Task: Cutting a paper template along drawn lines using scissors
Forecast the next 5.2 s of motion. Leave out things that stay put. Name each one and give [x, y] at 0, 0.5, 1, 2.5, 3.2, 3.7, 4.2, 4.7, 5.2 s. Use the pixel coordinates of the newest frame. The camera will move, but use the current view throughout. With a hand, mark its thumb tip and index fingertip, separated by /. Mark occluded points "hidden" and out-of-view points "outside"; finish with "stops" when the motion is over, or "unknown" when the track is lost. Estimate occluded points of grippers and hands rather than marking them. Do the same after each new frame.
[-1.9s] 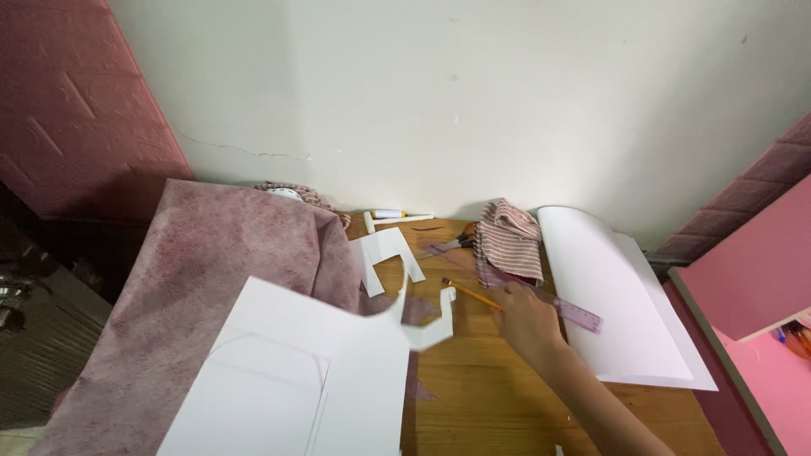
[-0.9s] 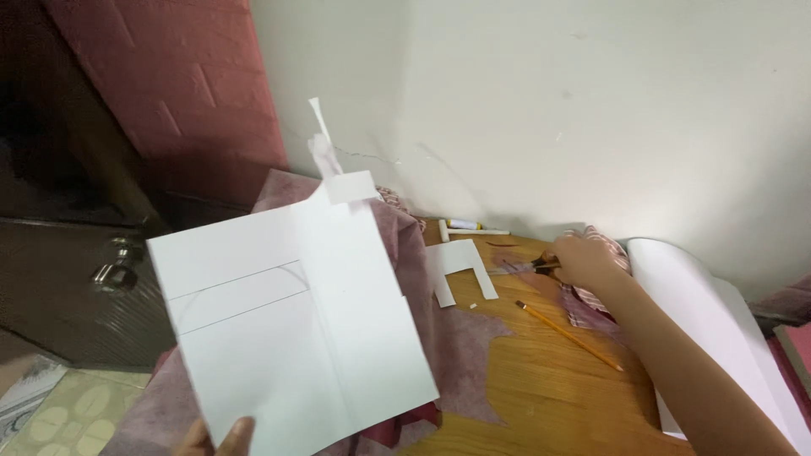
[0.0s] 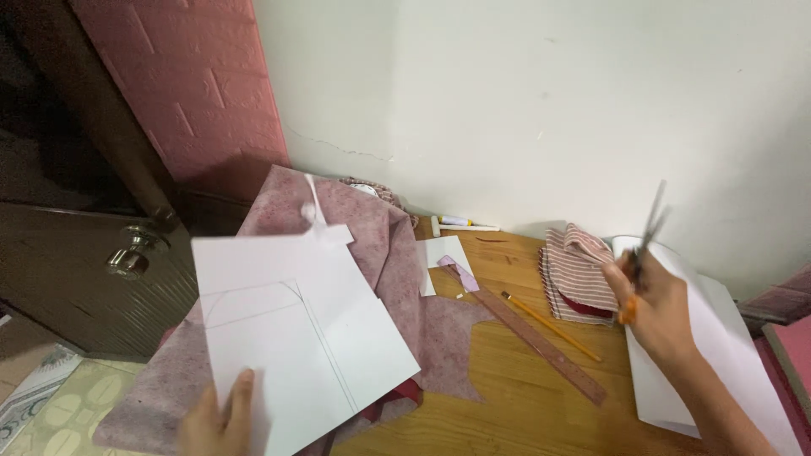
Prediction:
white paper sheet with drawn template: [300, 332] [407, 205] [478, 210] [479, 215] stops
orange-handled scissors: [639, 257] [599, 380] [550, 353] [539, 370] stops
left hand: [248, 376]/[238, 402] [354, 280]/[359, 313] [429, 258]/[435, 268] [432, 259]/[437, 272] [431, 259]/[425, 293] [431, 261]/[433, 282] [432, 260]/[434, 261] [433, 261]/[428, 293] [435, 262]/[414, 300]
right hand: [604, 265]/[614, 281] [564, 397]/[586, 407] [536, 364]/[544, 389] [517, 383]/[554, 413] stops

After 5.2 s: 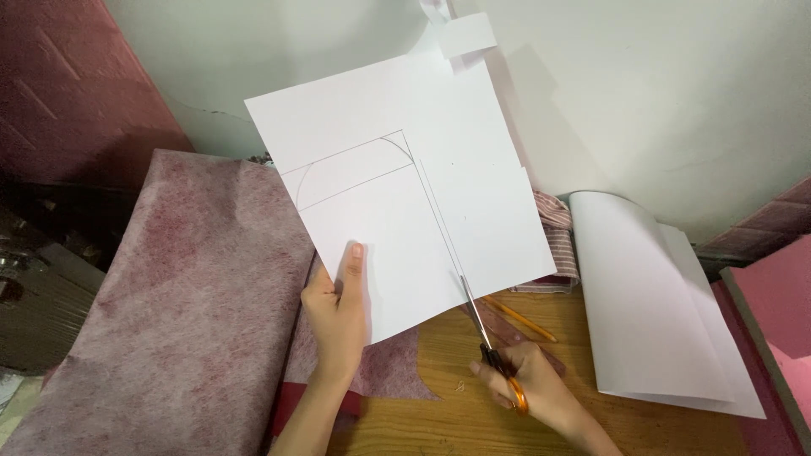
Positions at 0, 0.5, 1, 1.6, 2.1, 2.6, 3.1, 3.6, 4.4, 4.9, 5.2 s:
left hand: [356, 252]/[335, 301] [357, 252]/[331, 301] [358, 252]/[346, 297] [357, 253]/[352, 296] [356, 252]/[341, 298] [354, 252]/[364, 253] [356, 252]/[341, 300] [356, 253]/[337, 300] [358, 253]/[346, 298] [357, 252]/[345, 298] [355, 253]/[360, 286]

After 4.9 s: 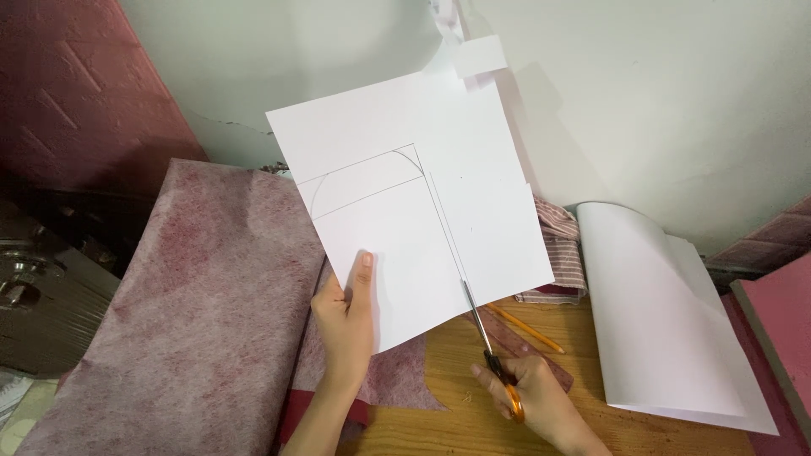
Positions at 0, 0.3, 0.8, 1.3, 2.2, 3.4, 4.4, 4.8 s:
left hand: [366, 261]/[354, 306] [365, 262]/[369, 295] [366, 261]/[359, 304] [367, 263]/[371, 295] [366, 263]/[358, 304] [374, 264]/[351, 310] [374, 264]/[352, 309] [372, 262]/[363, 306]

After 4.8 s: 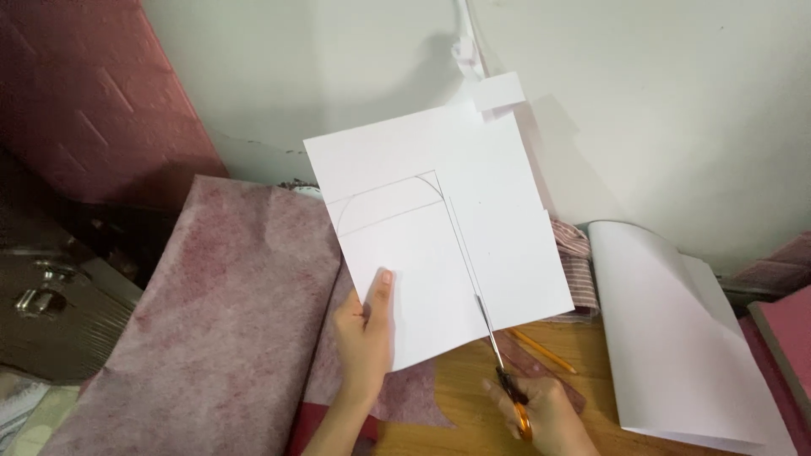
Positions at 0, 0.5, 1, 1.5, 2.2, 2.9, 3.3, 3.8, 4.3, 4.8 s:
white paper sheet with drawn template: [441, 229] [449, 233] [451, 235] [450, 233] [461, 237] [462, 239] [461, 240] [472, 246] stops
left hand: [386, 278]/[377, 321] [394, 281]/[373, 324] [394, 283]/[369, 326] [394, 283]/[376, 324] [400, 285]/[381, 327] [401, 286]/[398, 317] [400, 286]/[404, 306] [412, 291]/[390, 333] stops

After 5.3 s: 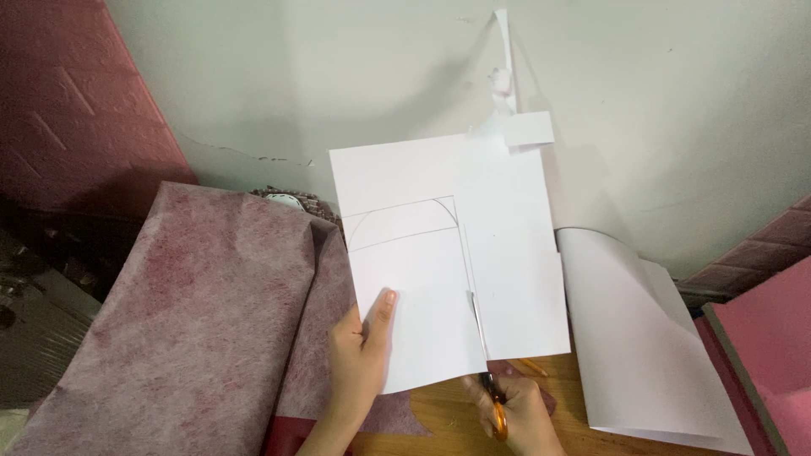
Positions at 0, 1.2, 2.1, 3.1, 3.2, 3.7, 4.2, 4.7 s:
white paper sheet with drawn template: [452, 258] [458, 261] [462, 264] [470, 271] [469, 270] [476, 273] stops
left hand: [392, 299]/[376, 338] [397, 303]/[375, 344] [402, 306]/[372, 350] [407, 308]/[383, 350] [403, 307]/[398, 335] [413, 311]/[385, 353] [416, 313]/[388, 355] [414, 313]/[394, 354]
right hand: [464, 383]/[493, 414] [470, 383]/[498, 424] [473, 386]/[502, 420] [496, 402]/[501, 428] [491, 405]/[499, 426] [487, 401]/[499, 426] [492, 407]/[498, 421] [494, 408]/[503, 420]

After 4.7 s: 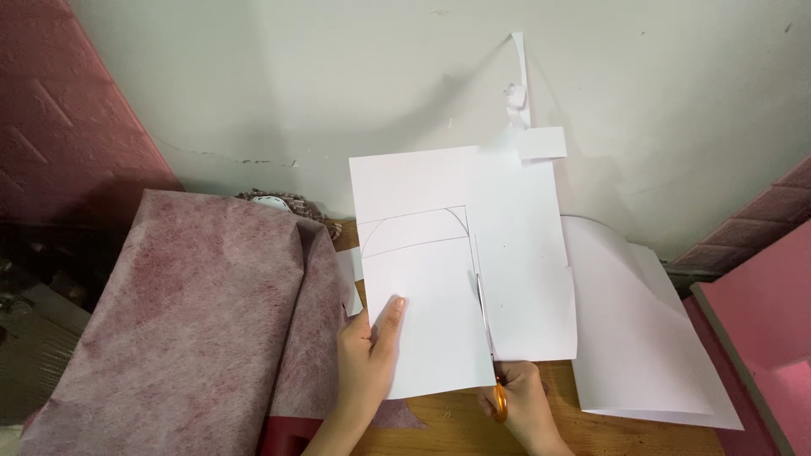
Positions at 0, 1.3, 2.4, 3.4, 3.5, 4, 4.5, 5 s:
white paper sheet with drawn template: [465, 266] [467, 268] [414, 260] [425, 265] [433, 269] [455, 280] stops
orange-handled scissors: [492, 352] [493, 354] [474, 367] [480, 363] [481, 361] [485, 354] stops
left hand: [403, 308]/[385, 349] [402, 307]/[396, 337] [363, 295]/[374, 324] [376, 296]/[374, 333] [379, 299]/[385, 297] [398, 309]/[396, 342] [400, 308]/[403, 311] [402, 309]/[388, 350]
right hand: [488, 398]/[498, 408] [489, 395]/[497, 407] [457, 386]/[491, 418] [457, 378]/[498, 420] [476, 390]/[497, 416] [487, 406]/[492, 408] [484, 397]/[489, 409] [482, 393]/[494, 410]

